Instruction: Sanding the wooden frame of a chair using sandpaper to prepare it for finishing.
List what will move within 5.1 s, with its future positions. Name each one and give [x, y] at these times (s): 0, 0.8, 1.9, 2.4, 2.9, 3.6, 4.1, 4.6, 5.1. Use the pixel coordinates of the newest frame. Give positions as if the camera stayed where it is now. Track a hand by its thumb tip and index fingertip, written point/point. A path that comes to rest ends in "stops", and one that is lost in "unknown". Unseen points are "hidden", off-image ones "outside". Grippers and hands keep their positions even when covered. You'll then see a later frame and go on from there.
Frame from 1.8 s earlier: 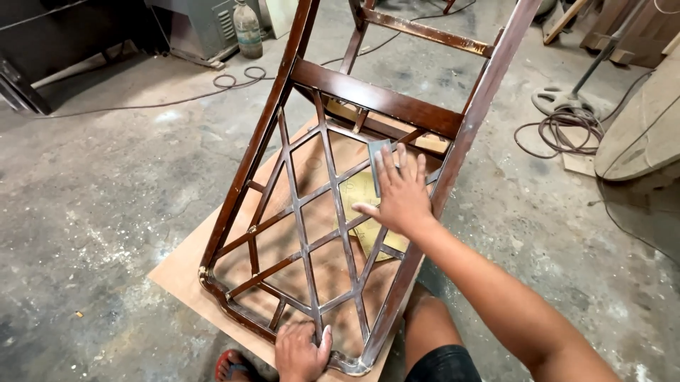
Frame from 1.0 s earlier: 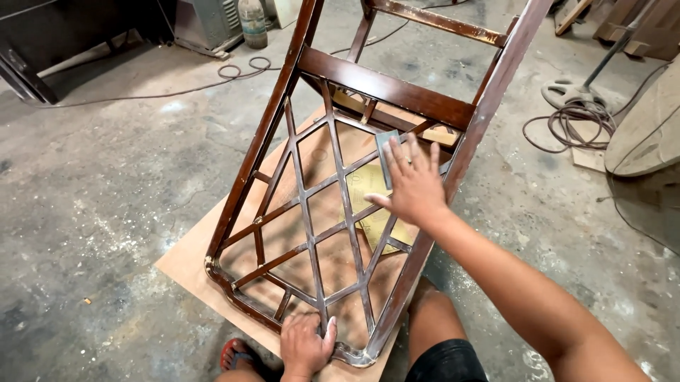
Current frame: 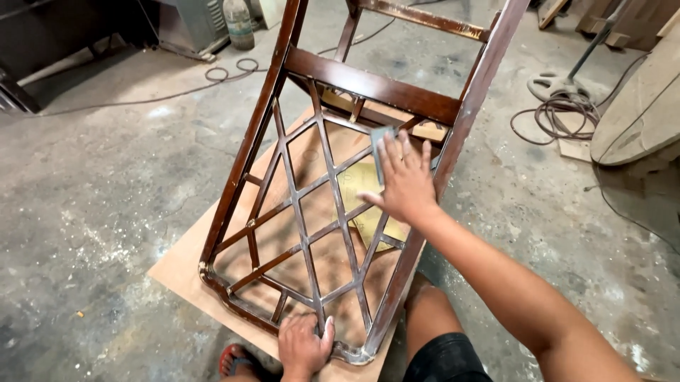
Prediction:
gray sandpaper block: [385, 151] [384, 144] [389, 148] [391, 141] [385, 160] [389, 141] [384, 159] [373, 274] [362, 162]
left hand: [331, 320]/[318, 329] [331, 319]/[317, 331] [333, 320]/[321, 332] [333, 320]/[321, 332] [334, 319]/[321, 332] [332, 320]/[319, 333] [332, 318]/[317, 331] [388, 258]/[378, 221] [367, 176]/[367, 143]
right hand: [353, 194]/[379, 140] [351, 184]/[378, 132] [356, 185]/[384, 136] [362, 174]/[386, 126] [362, 199]/[380, 147] [358, 183]/[383, 132] [375, 190]/[378, 161] [385, 261]/[381, 265] [411, 90]/[431, 91]

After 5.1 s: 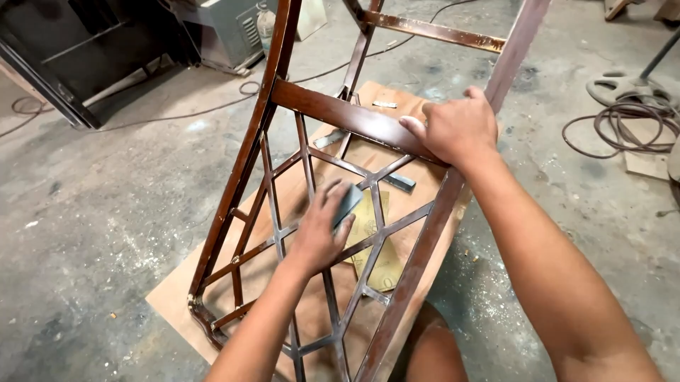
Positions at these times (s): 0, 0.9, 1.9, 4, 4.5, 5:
gray sandpaper block: [344, 205] [356, 186] [338, 188] outside outside outside
dark wooden lattice-back chair frame: [348, 166] [347, 164] hidden hidden hidden [319, 163]
left hand: [350, 221]/[350, 184] [361, 205]/[376, 184] [318, 211]/[360, 185] outside outside outside
right hand: [405, 123]/[431, 121] [397, 125]/[430, 135] unknown

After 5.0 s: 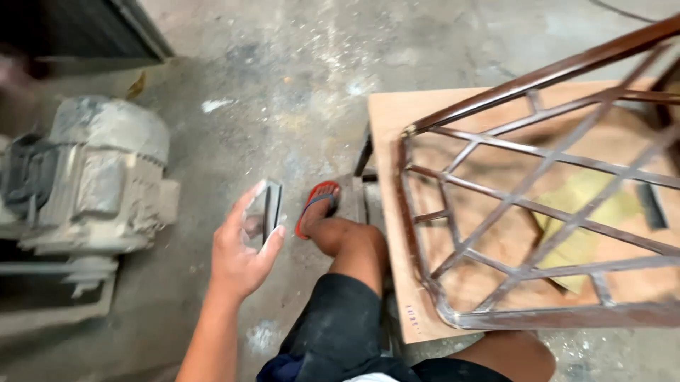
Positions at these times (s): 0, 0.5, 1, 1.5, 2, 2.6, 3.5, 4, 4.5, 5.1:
gray sandpaper block: [270, 212] [510, 224] outside outside outside outside outside outside outside [654, 195]
dark wooden lattice-back chair frame: [643, 122] outside outside outside outside outside outside outside stops
left hand: [279, 230]/[260, 189] [510, 240]/[536, 205] outside outside outside outside outside outside outside [623, 214]/[674, 201]
right hand: [624, 121]/[650, 151] outside outside outside outside outside outside outside outside outside

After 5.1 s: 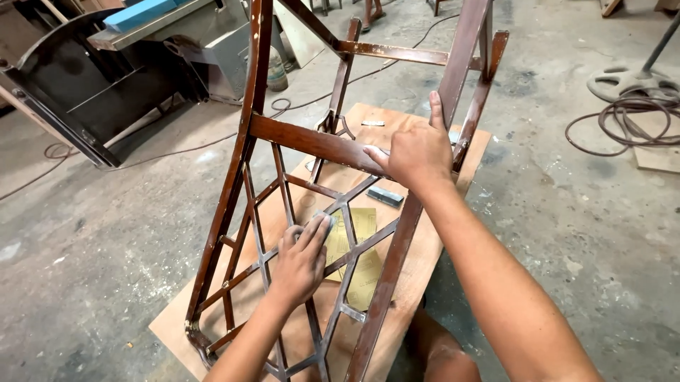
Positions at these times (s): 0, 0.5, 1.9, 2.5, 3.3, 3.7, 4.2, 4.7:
gray sandpaper block: [318, 227] [334, 209] [338, 216] [339, 216] [335, 218] [335, 216] [334, 215] [329, 208]
left hand: [321, 249]/[327, 221] [338, 231]/[348, 202] [343, 242]/[349, 208] [346, 243]/[349, 210] [342, 235]/[346, 212] [339, 232]/[344, 206] [340, 237]/[353, 216] [337, 231]/[347, 210]

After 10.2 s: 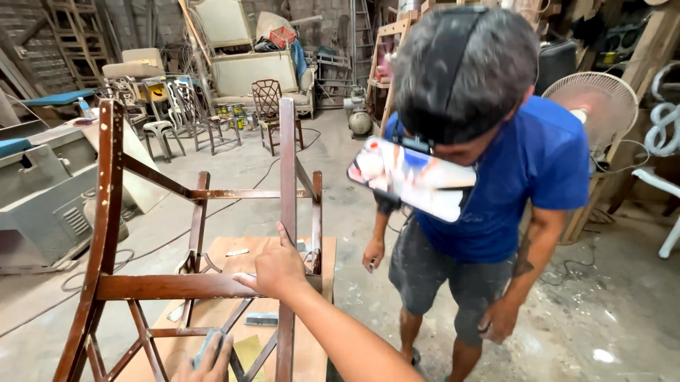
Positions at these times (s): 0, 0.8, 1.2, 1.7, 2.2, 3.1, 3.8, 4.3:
gray sandpaper block: [210, 350] [214, 348] [214, 346] [214, 349] [214, 356] [192, 377] outside outside
left hand: [211, 361]/[229, 332] [221, 370]/[231, 335] [220, 369]/[230, 334] [227, 370]/[233, 336] [227, 377]/[233, 345] outside/[213, 362] outside outside/[199, 380]

